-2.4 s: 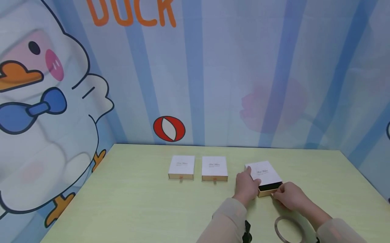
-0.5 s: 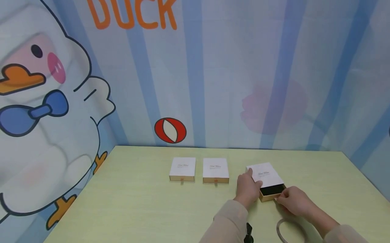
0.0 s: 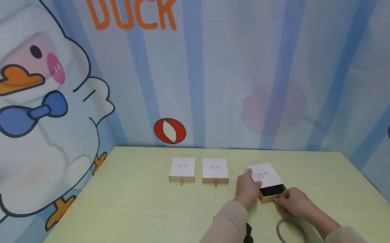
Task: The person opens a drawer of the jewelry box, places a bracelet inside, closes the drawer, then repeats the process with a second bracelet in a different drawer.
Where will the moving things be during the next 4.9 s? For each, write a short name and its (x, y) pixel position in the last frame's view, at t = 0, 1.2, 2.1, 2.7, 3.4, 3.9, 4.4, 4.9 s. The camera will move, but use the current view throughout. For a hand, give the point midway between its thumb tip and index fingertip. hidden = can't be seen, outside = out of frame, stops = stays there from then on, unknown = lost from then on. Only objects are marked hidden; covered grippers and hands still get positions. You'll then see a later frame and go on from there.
right hand: (272, 198) (273, 199) (274, 200) (275, 201) (276, 202) (276, 204) stops

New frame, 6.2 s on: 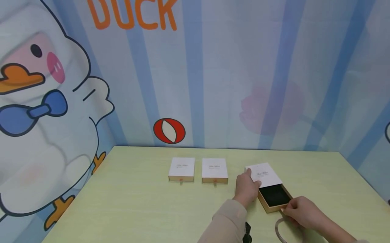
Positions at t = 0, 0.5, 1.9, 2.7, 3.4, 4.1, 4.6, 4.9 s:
right hand: (277, 206) (278, 206) (276, 206) (281, 210) stops

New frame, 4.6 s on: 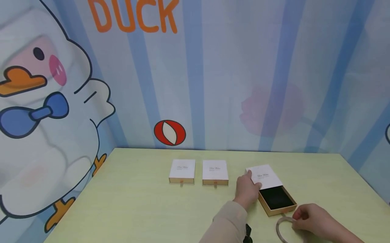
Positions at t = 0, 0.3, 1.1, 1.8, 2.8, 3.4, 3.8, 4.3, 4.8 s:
pale translucent bangle bracelet: (292, 232) (292, 232) (292, 231) (293, 230) (295, 229) (296, 227) (296, 226) stops
right hand: (283, 213) (284, 213) (284, 213) (284, 212) (285, 211) (286, 209) (286, 209) stops

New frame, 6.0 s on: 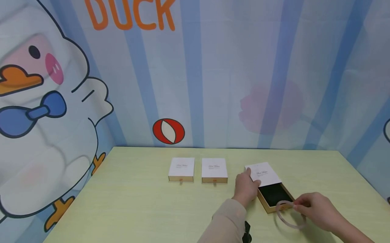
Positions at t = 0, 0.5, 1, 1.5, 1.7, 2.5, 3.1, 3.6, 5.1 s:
pale translucent bangle bracelet: (291, 214) (290, 211) (288, 208) (288, 206) (287, 205) (285, 202) (284, 200) (283, 199) (280, 197)
right hand: (285, 200) (285, 198) (286, 196) (285, 195) (284, 194) (283, 191) (283, 190) (282, 189) (280, 187)

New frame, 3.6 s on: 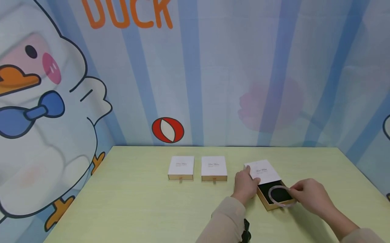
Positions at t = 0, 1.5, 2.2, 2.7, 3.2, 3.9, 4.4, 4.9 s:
pale translucent bangle bracelet: (282, 196) (280, 195) (278, 195) (277, 194) stops
right hand: (281, 187) (279, 184) (278, 184) (277, 184) (276, 183) (275, 183) stops

